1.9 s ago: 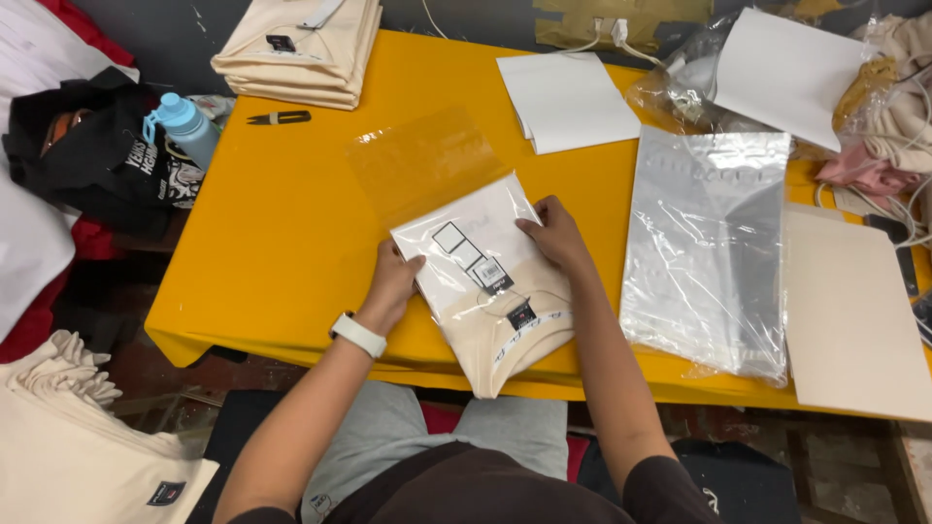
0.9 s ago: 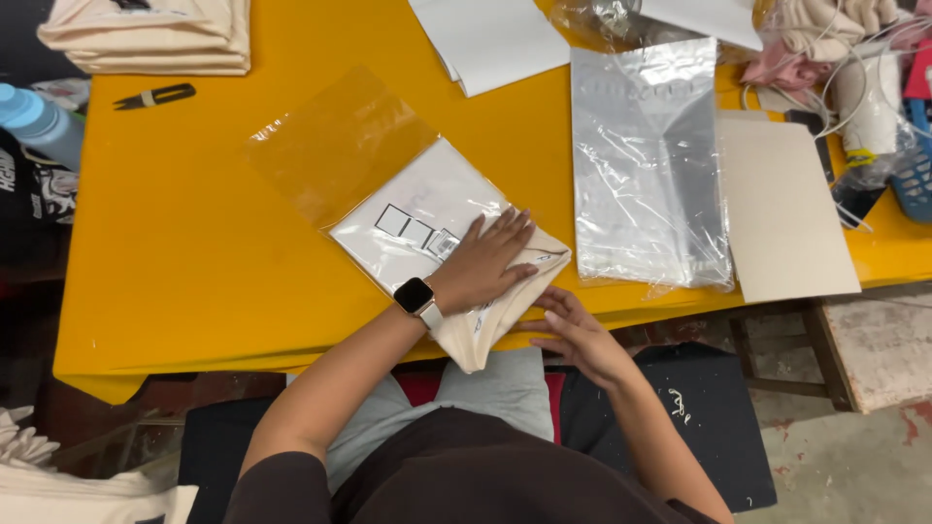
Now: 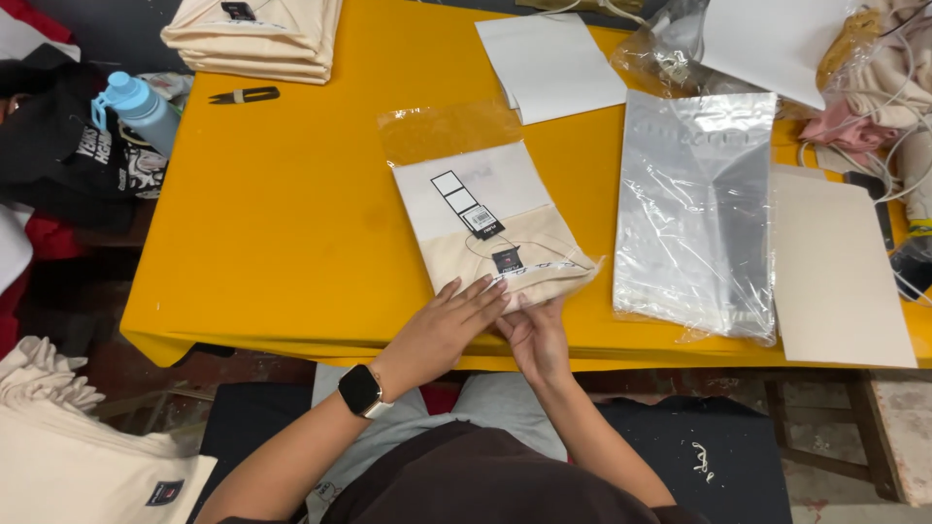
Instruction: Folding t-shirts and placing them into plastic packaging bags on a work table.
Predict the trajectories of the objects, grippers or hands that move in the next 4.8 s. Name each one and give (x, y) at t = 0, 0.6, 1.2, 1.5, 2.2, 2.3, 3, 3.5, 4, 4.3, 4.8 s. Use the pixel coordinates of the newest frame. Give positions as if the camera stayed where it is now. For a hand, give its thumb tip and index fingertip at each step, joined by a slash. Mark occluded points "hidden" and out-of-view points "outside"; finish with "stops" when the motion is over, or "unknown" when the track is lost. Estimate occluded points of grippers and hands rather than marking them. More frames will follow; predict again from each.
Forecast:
folded cream t-shirt with white paper insert: (491, 233) (461, 221) (476, 216) (466, 276) (492, 296) (493, 300) (465, 206) (438, 143) (430, 161) (442, 187) (438, 168)
clear plastic packaging bag: (481, 211) (481, 251) (501, 225) (484, 258) (487, 267) (487, 272) (463, 180) (442, 154) (444, 199) (447, 226) (447, 205)
left hand: (475, 331)/(515, 300) (515, 392)/(543, 361) (396, 234)/(375, 182) (415, 366)/(399, 337) (433, 237)/(429, 209) (382, 214)/(383, 203) (389, 116)/(384, 114) (386, 215)/(395, 204) (421, 258)/(398, 209) (405, 270)/(401, 241) (427, 233)/(428, 192)
right hand: (522, 298)/(547, 269) (516, 274)/(501, 253) (666, 266)/(609, 257) (694, 267)/(702, 240) (520, 236)/(518, 200) (562, 204)/(561, 190) (548, 107)/(552, 112) (533, 198)/(524, 192) (502, 236)/(499, 203) (514, 256)/(511, 246) (428, 293)/(417, 284)

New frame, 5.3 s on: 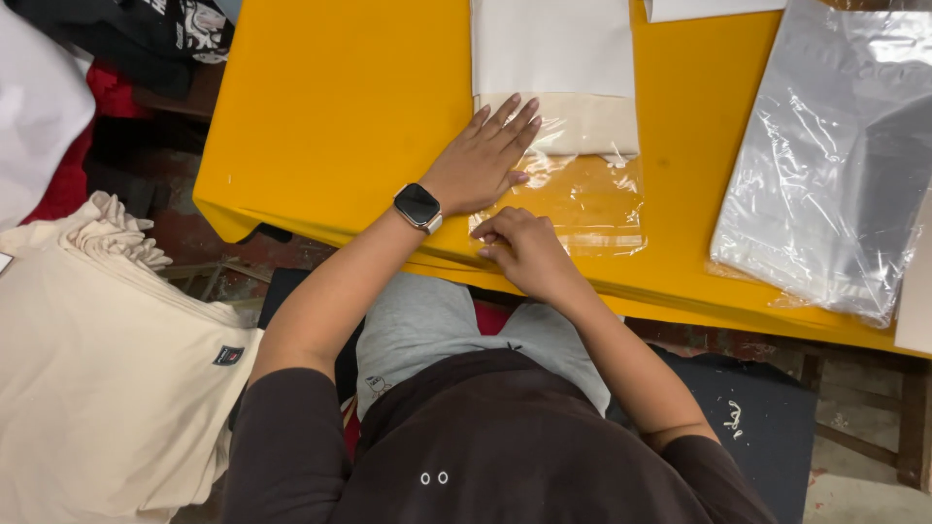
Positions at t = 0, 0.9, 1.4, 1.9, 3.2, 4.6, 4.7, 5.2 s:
folded cream t-shirt with white paper insert: (553, 70) (553, 70) (553, 70) (553, 70) (553, 134) (539, 115) (538, 116) (542, 124)
clear plastic packaging bag: (558, 116) (552, 129) (557, 126) (554, 133) (560, 140) (542, 120) (541, 122) (545, 131)
thin adhesive liner strip: (571, 240) (552, 280) (654, 330) outside stops
left hand: (528, 173)/(543, 115) (529, 176)/(541, 124) (529, 177)/(545, 125) (517, 190)/(538, 146) (483, 212)/(497, 224) (471, 174)/(472, 182) (472, 177)/(472, 182) (473, 175)/(474, 174)
right hand: (482, 247)/(476, 237) (494, 252)/(489, 248) (688, 359)/(687, 359) (699, 241)/(700, 212) (668, 187)/(645, 202) (624, 152)/(632, 168) (628, 151)/(633, 167) (656, 160)/(645, 173)

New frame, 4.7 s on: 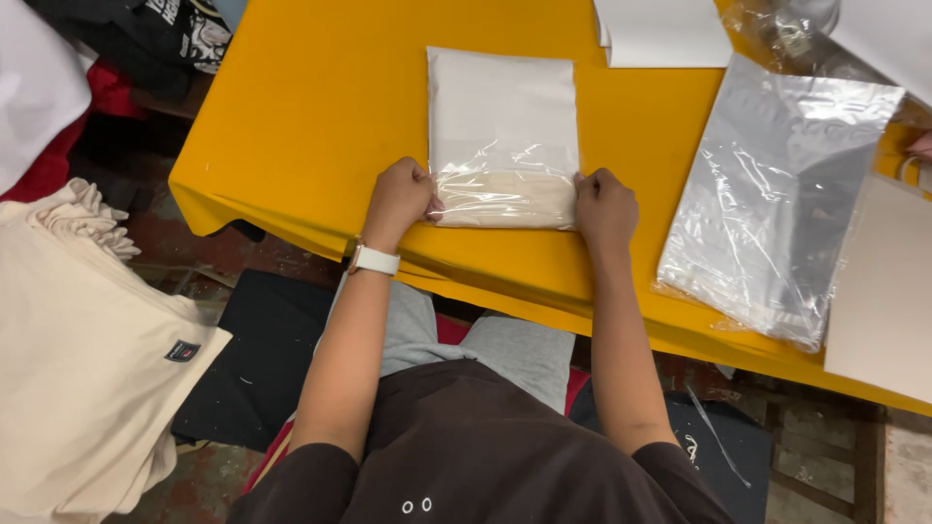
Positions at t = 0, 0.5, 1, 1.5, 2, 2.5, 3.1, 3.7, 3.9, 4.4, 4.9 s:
left hand: (434, 185)/(435, 190) (433, 180)/(436, 181) (419, 171)/(423, 176) (427, 175)/(427, 181) (428, 156)/(429, 170) (415, 145)/(421, 160) (423, 156)/(425, 159) (436, 161)/(432, 171) (429, 159)/(430, 171) (420, 150)/(417, 152) (420, 144)/(418, 157)
right hand: (583, 177)/(588, 193) (603, 184)/(594, 195) (592, 181)/(584, 197) (582, 176)/(585, 191) (593, 181)/(581, 194) (600, 176)/(587, 192) (603, 174)/(589, 188) (587, 175)/(586, 187) stops

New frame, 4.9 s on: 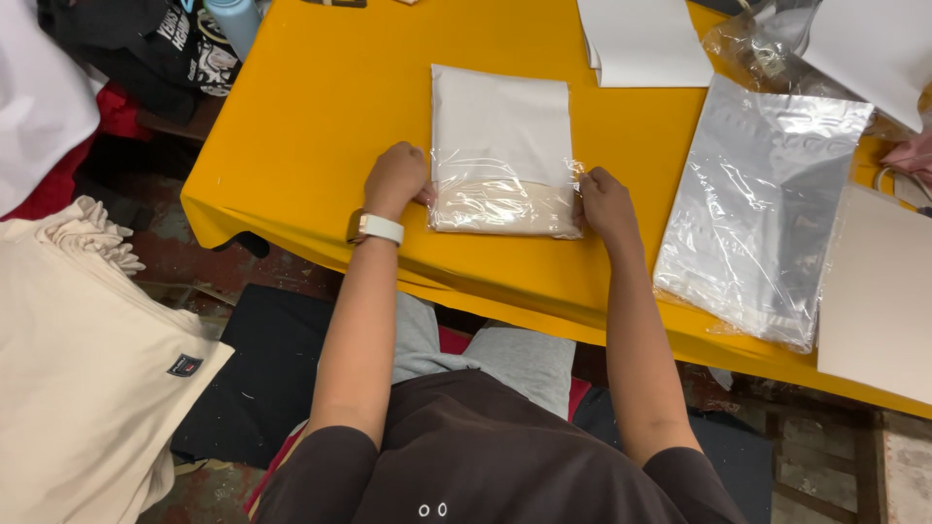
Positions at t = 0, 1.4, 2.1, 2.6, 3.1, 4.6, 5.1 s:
left hand: (422, 155)/(419, 169) (420, 160)/(418, 156) (501, 205)/(480, 152) (515, 173)/(512, 121) stops
right hand: (580, 178)/(575, 192) (571, 164)/(576, 176) (553, 196)/(570, 162) (559, 180)/(566, 182) (578, 187)/(578, 191) (557, 177)/(560, 170) (564, 188)/(570, 182)

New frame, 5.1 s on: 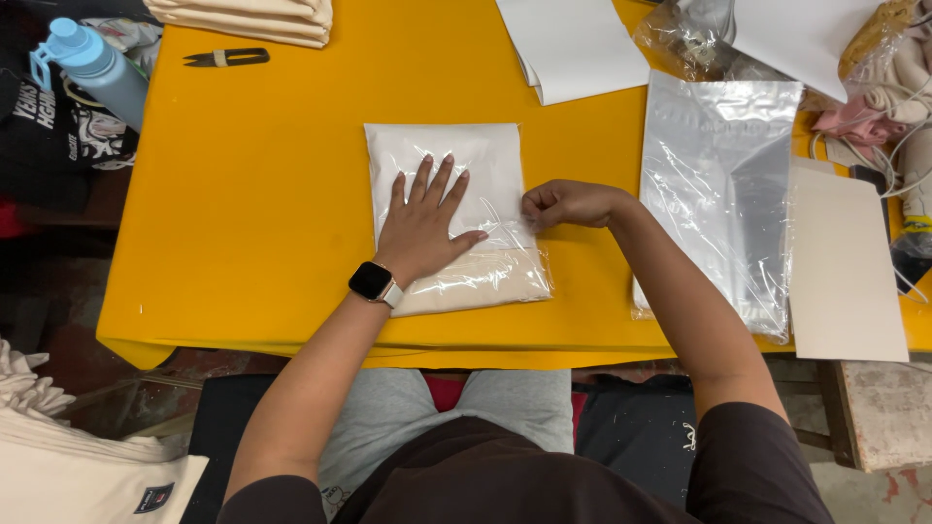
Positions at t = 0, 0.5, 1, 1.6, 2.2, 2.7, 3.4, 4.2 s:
left hand: (487, 234)/(464, 177) (486, 235)/(463, 178) (487, 235)/(465, 177) (485, 230)/(464, 176) (511, 232)/(517, 211) (496, 250)/(500, 253) (494, 251)/(496, 252) (492, 252)/(492, 254)
right hand: (532, 226)/(536, 219) (527, 221)/(529, 218) (528, 225)/(535, 223) (542, 228)/(541, 217) (537, 247)/(548, 233) (539, 249)/(541, 245) (519, 257)/(518, 247) (513, 256)/(516, 255)

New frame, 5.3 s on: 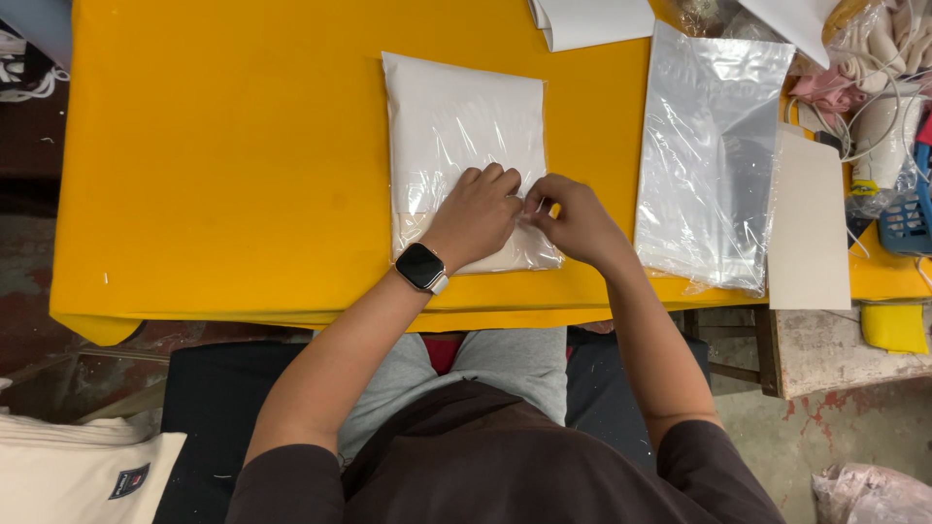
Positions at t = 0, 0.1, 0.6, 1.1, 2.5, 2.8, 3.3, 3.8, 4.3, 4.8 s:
folded cream t-shirt with white paper insert: (470, 164) (469, 164) (467, 165) (472, 168) (483, 169) (488, 181) (485, 176) stops
clear plastic packaging bag: (472, 166) (471, 165) (467, 166) (472, 169) (482, 171) (488, 183) (482, 178) stops
left hand: (511, 213)/(510, 215) (510, 213)/(509, 215) (511, 213)/(508, 214) (512, 210)/(526, 195) (508, 223)/(497, 127) (511, 217)/(500, 129) (510, 226)/(499, 135) (511, 231)/(495, 121) (501, 197)/(480, 115) (421, 94)/(393, 46)
right hand: (533, 215)/(534, 209) (545, 206)/(545, 198) (540, 212)/(538, 210) (566, 177)/(568, 178) (495, 143)/(491, 98) (582, 124)/(574, 137) (569, 187)/(579, 194) (506, 153)/(496, 104) (503, 142)/(489, 103) (591, 121)/(592, 94)

